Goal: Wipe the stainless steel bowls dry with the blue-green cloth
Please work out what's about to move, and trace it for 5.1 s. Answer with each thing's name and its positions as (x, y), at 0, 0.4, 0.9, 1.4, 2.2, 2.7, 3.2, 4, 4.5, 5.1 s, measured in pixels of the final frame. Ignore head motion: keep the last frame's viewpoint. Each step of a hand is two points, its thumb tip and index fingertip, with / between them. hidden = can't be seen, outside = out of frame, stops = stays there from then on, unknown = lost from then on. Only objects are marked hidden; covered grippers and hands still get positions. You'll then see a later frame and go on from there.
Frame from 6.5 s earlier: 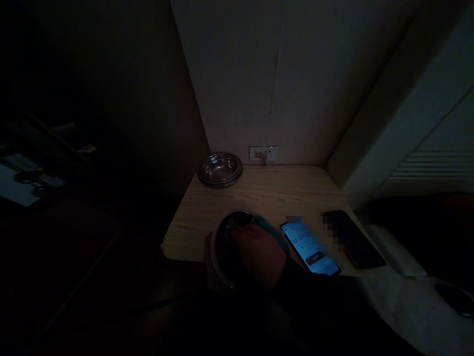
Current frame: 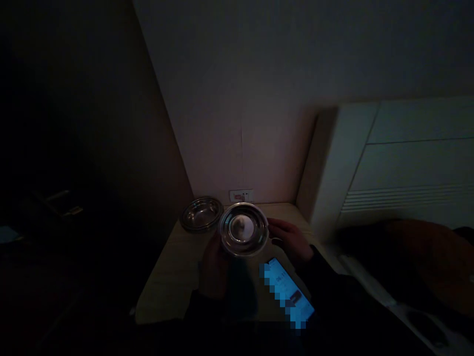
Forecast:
small stainless steel bowl: (244, 229) (268, 216) (273, 213) stops
blue-green cloth: (240, 289) (240, 289) (240, 289) (240, 289) (240, 289) (221, 284) (203, 274) (192, 267) (208, 260) (227, 274)
left hand: (225, 234)/(229, 227) (257, 222)/(256, 217) (263, 213)/(261, 213) (266, 216)/(264, 215) (227, 229)/(224, 230) (209, 265)/(207, 266) (196, 257)/(201, 251) (185, 263)/(191, 254) (199, 250)/(197, 249) (208, 266)/(208, 260)
right hand: (267, 225)/(263, 221) (289, 212)/(284, 208) (286, 204)/(284, 205) (285, 205)/(284, 205) (278, 218)/(273, 215) (234, 275)/(230, 262) (220, 239)/(223, 239) (215, 255)/(220, 232) (219, 250)/(220, 254) (242, 262)/(238, 261)

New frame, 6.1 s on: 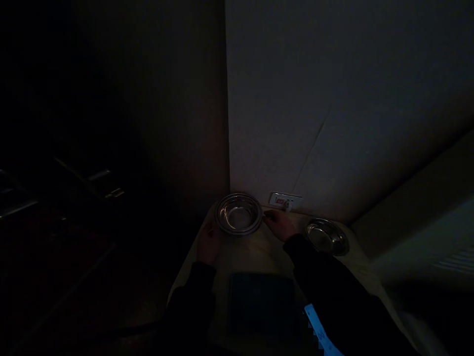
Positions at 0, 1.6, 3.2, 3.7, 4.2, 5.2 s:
blue-green cloth: (261, 303) (261, 303) (261, 303) (261, 303) (268, 307) (308, 313)
stainless steel bowl: (239, 214) (242, 212) (237, 226) (225, 254) (214, 278) (250, 288)
left hand: (218, 225)/(217, 221) (223, 219)/(224, 216) (208, 230)/(215, 220) unknown

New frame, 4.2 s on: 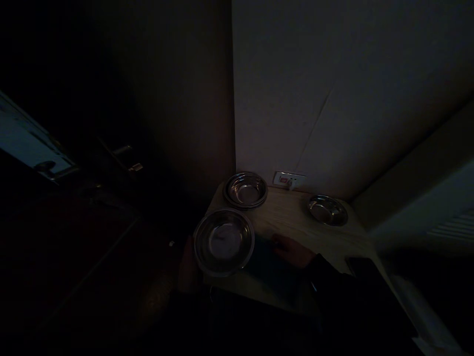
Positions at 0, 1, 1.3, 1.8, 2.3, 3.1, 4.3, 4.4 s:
blue-green cloth: (270, 265) (305, 266) (305, 264) (308, 261) (274, 253) (258, 264) (268, 260) (268, 260)
stainless steel bowl: (224, 242) (255, 248) (256, 248) (255, 250) (255, 252) (259, 251) (261, 252) (264, 253)
left hand: (190, 241)/(195, 234) (229, 246)/(236, 236) (228, 245)/(235, 241) unknown
right hand: (273, 250)/(267, 248) (316, 255)/(309, 250) (316, 260)/(309, 251) (320, 263)/(313, 251) (279, 279)/(271, 265) (254, 277)/(245, 265) (266, 278)/(258, 269) (263, 279)/(255, 268)

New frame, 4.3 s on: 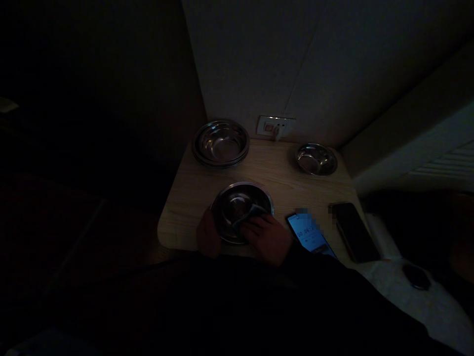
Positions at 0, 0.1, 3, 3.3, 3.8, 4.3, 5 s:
blue-green cloth: (251, 218) (251, 218) (254, 224) (252, 221) (251, 221) (243, 220) (242, 219)
right hand: (248, 236)/(240, 229) (246, 237)/(237, 227) (241, 243)/(232, 234) (239, 241)/(230, 232) (239, 243)/(231, 235) (233, 243)/(226, 237) (229, 243)/(223, 234)

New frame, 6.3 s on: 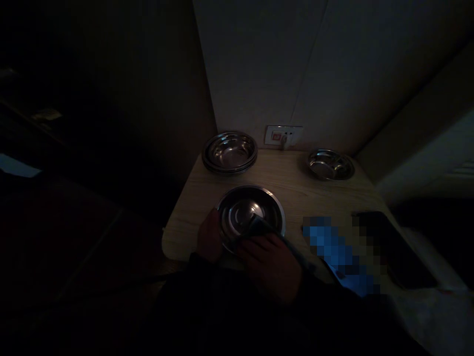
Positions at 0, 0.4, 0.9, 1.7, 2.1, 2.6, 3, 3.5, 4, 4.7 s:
blue-green cloth: (257, 229) (260, 233) (265, 229) (251, 228) (237, 216) (243, 224) (250, 231) (248, 236) (263, 232) (237, 231)
right hand: (240, 259)/(231, 248) (246, 268)/(234, 258) (246, 262)/(238, 251) (238, 261)/(231, 240) (223, 248)/(217, 224) (232, 263)/(224, 240) (240, 272)/(229, 248) (239, 276)/(225, 260) (257, 268)/(241, 259) (230, 267)/(221, 257)

